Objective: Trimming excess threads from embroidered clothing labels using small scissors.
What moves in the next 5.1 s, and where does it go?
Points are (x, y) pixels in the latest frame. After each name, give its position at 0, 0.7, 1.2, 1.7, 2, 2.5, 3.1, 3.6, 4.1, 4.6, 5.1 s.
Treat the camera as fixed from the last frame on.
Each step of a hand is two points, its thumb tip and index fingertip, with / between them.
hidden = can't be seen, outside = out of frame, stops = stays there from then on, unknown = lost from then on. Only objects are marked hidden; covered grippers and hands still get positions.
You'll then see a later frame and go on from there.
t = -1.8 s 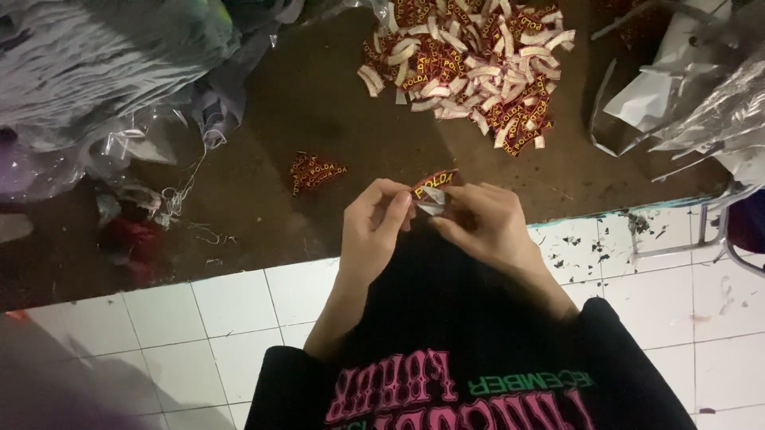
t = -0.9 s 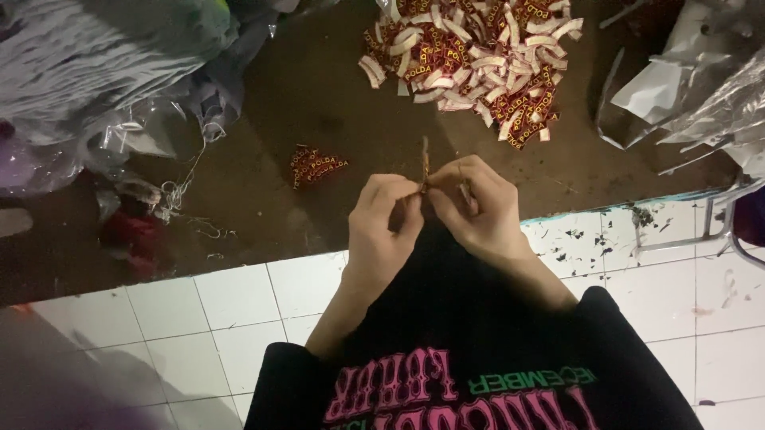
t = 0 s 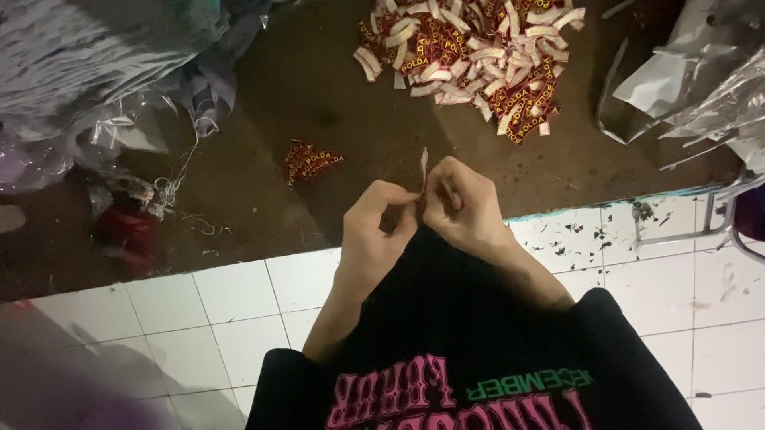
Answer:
small metal thread snips: (453, 198) (430, 195) (425, 204) (433, 196) (426, 195) (424, 199) (480, 182) (459, 193) (439, 189) (429, 195) (435, 195)
left hand: (414, 205)/(418, 200) (394, 195)/(396, 189) (396, 195)/(400, 199) (399, 194)/(403, 191) (400, 196)/(404, 191) (394, 195)/(401, 194) (400, 200)/(406, 196) (401, 192)/(408, 185) (410, 193)/(415, 190) (399, 192)/(410, 194) (395, 192)/(406, 193)
right hand: (428, 191)/(435, 197) (426, 215)/(441, 187) (425, 213)/(430, 200) (428, 215)/(438, 192) (421, 213)/(431, 193) (424, 214)/(431, 198) (458, 190)/(460, 161) (443, 209)/(464, 185) (425, 211)/(445, 186) (428, 216)/(433, 193) (430, 216)/(440, 192)

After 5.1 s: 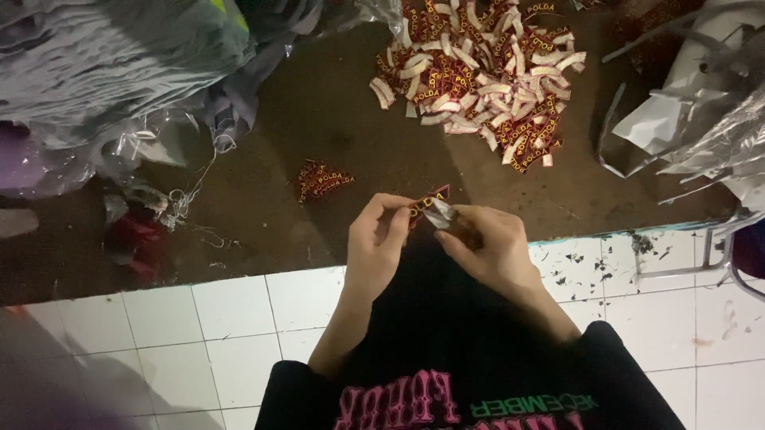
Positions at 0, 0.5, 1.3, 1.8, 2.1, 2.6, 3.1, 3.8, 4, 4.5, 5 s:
small metal thread snips: (445, 216) (449, 221) (445, 220) (435, 212) (438, 213) (429, 215) (431, 218) (458, 204) (457, 212) (445, 205) (437, 206)
right hand: (439, 236)/(449, 214) (440, 239)/(453, 220) (436, 233)/(450, 217) (430, 233)/(443, 210) (436, 228)/(445, 209) (434, 229)/(435, 216) (435, 233)/(437, 219) (436, 212)/(438, 202) (439, 221)/(465, 192) (434, 220)/(453, 200) (431, 213)/(437, 201)

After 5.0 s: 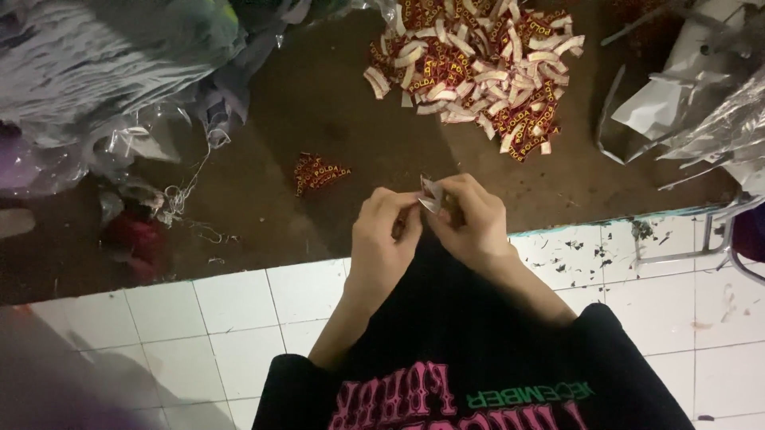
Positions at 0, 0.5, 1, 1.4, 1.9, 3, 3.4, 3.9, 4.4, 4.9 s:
small metal thread snips: (434, 198) (433, 211) (441, 208) (439, 206) (438, 208) (429, 205) (433, 202) (449, 202) (489, 210) (507, 194)
maroon embroidered POLDA label: (421, 191) (424, 204) (409, 196) (406, 193) (406, 190) (407, 189) (413, 192) (423, 192) (429, 190) (474, 181)
left hand: (417, 208)/(421, 204) (419, 216)/(422, 214) (398, 205)/(406, 200) (400, 206)/(405, 199) (399, 201)/(402, 199) (402, 195)/(406, 199) (405, 196)/(413, 199) (413, 196)/(420, 198) (422, 196)/(432, 187) (467, 187)/(472, 184)
right hand: (428, 206)/(434, 193) (430, 215)/(435, 206) (434, 227)/(449, 209) (428, 226)/(442, 207) (427, 224)/(440, 207) (424, 216)/(427, 205) (429, 216)/(433, 204) (442, 216)/(448, 205) (455, 209)/(466, 184) (486, 190)/(485, 182)

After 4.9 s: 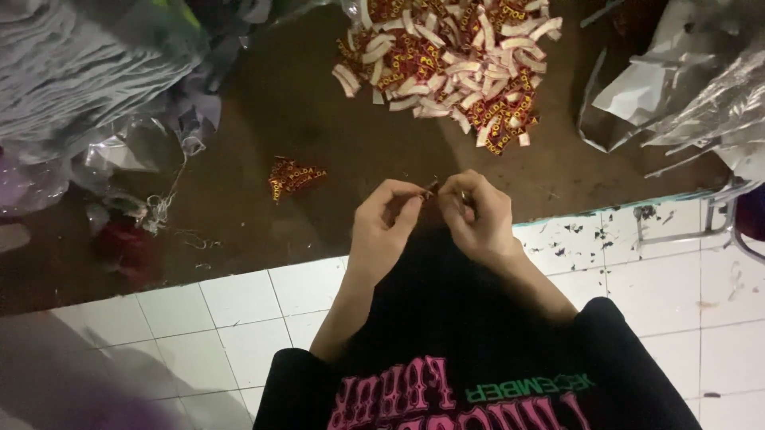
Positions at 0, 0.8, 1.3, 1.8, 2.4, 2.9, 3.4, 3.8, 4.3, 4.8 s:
small metal thread snips: (466, 201) (448, 196) (477, 187) (457, 195) (456, 201) (459, 209) (432, 188) (441, 188) (454, 188) (437, 192)
maroon embroidered POLDA label: (427, 191) (420, 189) (440, 197) (427, 173) (428, 177) (423, 180) (413, 180) (418, 176) (417, 177) (418, 184)
left hand: (419, 197)/(426, 194) (412, 194)/(418, 192) (437, 201)/(437, 208) (416, 183)/(423, 181) (420, 189)/(426, 192) (419, 189)/(419, 198) (410, 184)/(415, 190) (409, 189)/(413, 182) (409, 189)/(412, 187) (412, 189)/(407, 202)
right hand: (446, 197)/(443, 190) (445, 212)/(454, 192) (452, 187)/(452, 186) (445, 213)/(460, 192) (436, 188)/(437, 177) (437, 203)/(440, 201) (431, 203)/(441, 185) (434, 204)/(448, 179) (443, 205)/(455, 178) (439, 202)/(440, 186)

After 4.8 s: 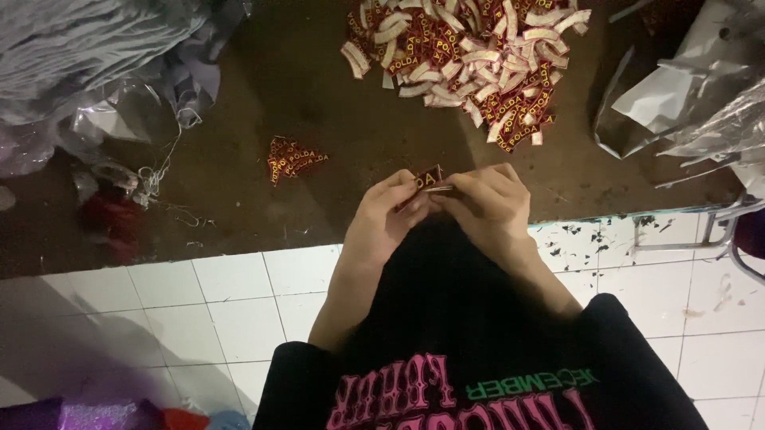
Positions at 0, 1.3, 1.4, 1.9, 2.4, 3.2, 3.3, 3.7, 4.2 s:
small metal thread snips: (442, 189) (451, 191) (452, 188) (456, 188) (522, 153) (449, 207) (445, 210) (435, 212) (442, 194)
maroon embroidered POLDA label: (423, 180) (423, 189) (425, 189) (425, 192) (455, 172) (439, 168) (439, 163) (449, 169) (445, 168)
left hand: (417, 185)/(411, 200) (415, 192)/(427, 187) (416, 193)/(428, 187) (417, 193)/(426, 189) (403, 203)/(409, 207) (420, 189)/(433, 193) (425, 193)/(437, 189) (429, 198)/(439, 194) (419, 193)/(430, 192)
right hand: (444, 199)/(446, 183) (448, 197)/(458, 179) (450, 199)/(458, 181) (451, 197)/(460, 181) (482, 155)/(478, 162) (444, 188)/(439, 184) (440, 195)/(436, 185) (443, 194)/(439, 193) (441, 204)/(454, 186)

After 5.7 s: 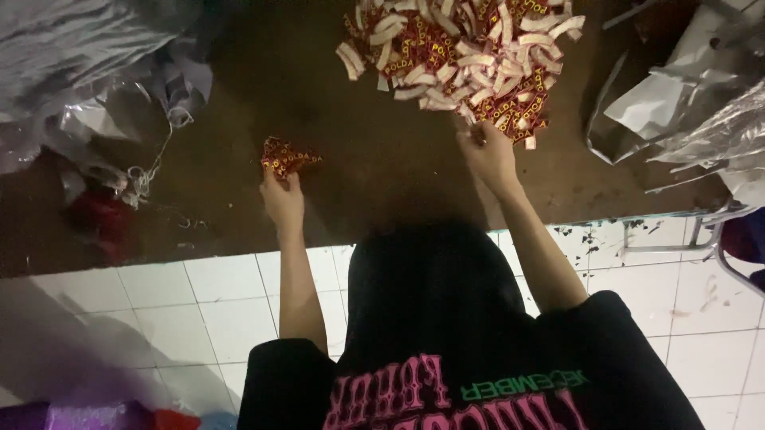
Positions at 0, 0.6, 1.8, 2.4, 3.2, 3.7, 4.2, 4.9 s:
small metal thread snips: (476, 131) (478, 81) (480, 184) (454, 196) (430, 201) (438, 193) (446, 184) (442, 188)
left hand: (292, 177)/(277, 169) (387, 187)/(386, 173) (413, 188)/(420, 184) (398, 183)/(405, 181) (399, 187)/(412, 187) (414, 194)/(415, 183) (407, 186)/(418, 181) (406, 181)/(418, 180)
right hand: (460, 139)/(471, 134) (466, 77)/(464, 70) (447, 175)/(443, 174) (440, 211)/(458, 186) (429, 212)/(433, 199) (430, 204)/(444, 186) (440, 194)/(446, 181) (434, 203)/(448, 184)

